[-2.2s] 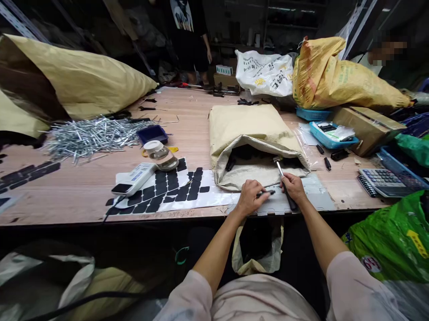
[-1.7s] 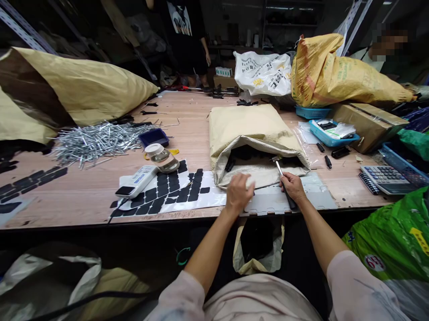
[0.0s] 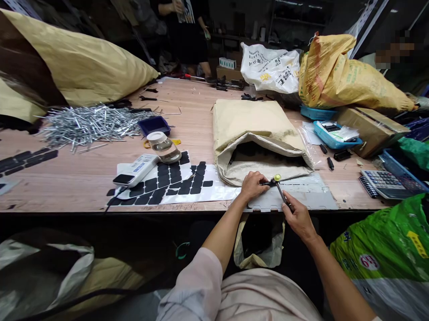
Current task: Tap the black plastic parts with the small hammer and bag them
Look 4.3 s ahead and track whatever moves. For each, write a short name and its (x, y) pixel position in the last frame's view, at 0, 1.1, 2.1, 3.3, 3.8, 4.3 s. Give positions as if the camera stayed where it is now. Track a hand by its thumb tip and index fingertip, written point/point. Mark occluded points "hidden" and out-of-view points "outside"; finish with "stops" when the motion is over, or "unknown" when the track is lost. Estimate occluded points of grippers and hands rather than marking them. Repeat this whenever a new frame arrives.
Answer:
small hammer: (283, 193) (291, 179) (290, 179) hidden (283, 190) hidden
black plastic part: (267, 184) (276, 214) hidden hidden hidden hidden
left hand: (268, 187)/(268, 183) (268, 216)/(269, 209) (247, 158)/(247, 157) (267, 186)/(269, 182) stops
right hand: (283, 203)/(281, 190) (285, 175)/(284, 173) (285, 175)/(283, 173) unknown

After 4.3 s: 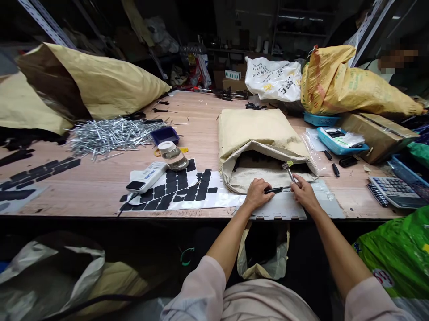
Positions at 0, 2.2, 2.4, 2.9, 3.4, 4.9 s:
left hand: (273, 193)/(272, 190) (273, 187)/(272, 184) (272, 187)/(272, 184) (272, 187)/(272, 184) (271, 187)/(271, 184) (254, 158)/(252, 158)

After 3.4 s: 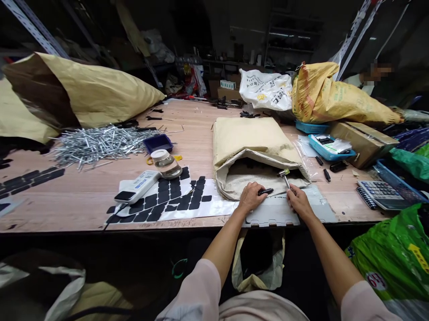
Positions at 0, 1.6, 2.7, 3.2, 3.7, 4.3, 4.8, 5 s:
small hammer: (288, 186) (292, 188) hidden (284, 193) (293, 188) (297, 192) stops
black plastic part: hidden hidden (268, 189) (268, 190) (269, 190) (271, 236) hidden hidden
left hand: (266, 194)/(266, 191) (249, 165)/(247, 165) (269, 192)/(269, 188) (269, 192)/(270, 188) (270, 194)/(269, 190) (270, 240)/(272, 232) (261, 181)/(261, 179) (253, 167)/(252, 167)

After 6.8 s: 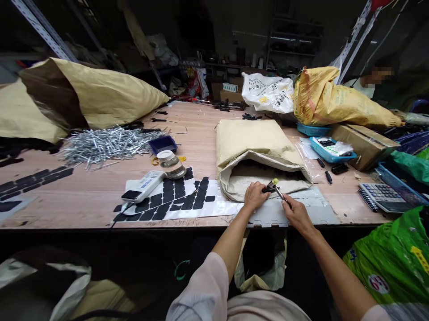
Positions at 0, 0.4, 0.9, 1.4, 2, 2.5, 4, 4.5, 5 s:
small hammer: (280, 195) (290, 190) (296, 194) (295, 192) (293, 190) (293, 189) (286, 193) stops
black plastic part: (267, 190) (270, 190) (280, 244) hidden hidden hidden hidden hidden hidden
left hand: (269, 193)/(269, 189) (268, 194)/(268, 191) (272, 247)/(276, 240) (264, 172)/(264, 171) (260, 169)/(256, 171) (269, 191)/(268, 190) (270, 192)/(270, 187) stops
right hand: (284, 201)/(279, 194) (288, 189)/(286, 186) (291, 187)/(288, 186) (290, 187)/(287, 186) (290, 186)/(287, 186) (290, 186)/(288, 187) (289, 199)/(287, 189) unknown

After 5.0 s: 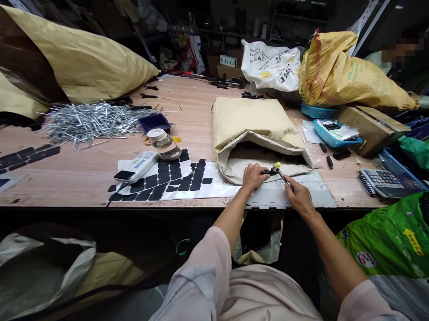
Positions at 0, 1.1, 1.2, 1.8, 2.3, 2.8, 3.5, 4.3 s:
small hammer: (284, 178) (295, 176) (296, 175) (297, 176) (295, 175) (289, 176) (284, 178) (303, 178)
black plastic part: (269, 172) (277, 183) (282, 205) hidden hidden hidden hidden hidden
black plastic part: hidden hidden hidden hidden (264, 161) (271, 173) (271, 174) (273, 182)
left hand: (269, 175)/(270, 171) (274, 188)/(273, 183) (275, 209)/(276, 202) (267, 153)/(265, 153) (266, 162)/(263, 162) (270, 176)/(270, 173) (270, 176)/(270, 173) (272, 187)/(273, 183)
right hand: (288, 184)/(284, 174) (292, 169)/(290, 169) (292, 170)/(289, 169) (291, 169)/(289, 169) (291, 169)/(288, 169) (290, 182)/(287, 175) (286, 186)/(282, 171) (301, 176)/(299, 169)

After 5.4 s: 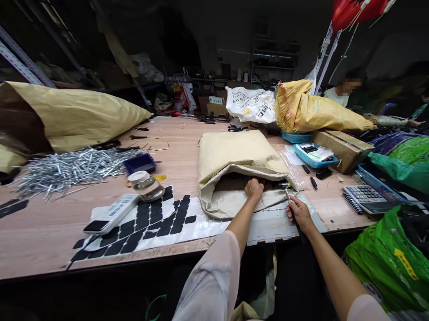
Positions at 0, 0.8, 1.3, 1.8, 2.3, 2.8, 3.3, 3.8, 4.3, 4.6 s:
small hammer: (292, 207) (279, 204) (269, 206) (273, 196) (289, 203) stops
black plastic part: hidden (255, 202) (253, 201) (254, 201) (258, 222) hidden hidden hidden hidden hidden
left hand: (262, 182)/(260, 184) (256, 204)/(256, 201) (256, 204)/(256, 200) (256, 205)/(255, 201) (260, 225)/(259, 220) (258, 263)/(261, 256) (253, 259)/(259, 256) (259, 216)/(261, 213) (266, 184)/(265, 185) (252, 195)/(250, 195)
right hand: (287, 200)/(286, 195) (279, 209)/(277, 200) (271, 212)/(267, 201) (273, 203)/(271, 195) (282, 196)/(278, 192) stops

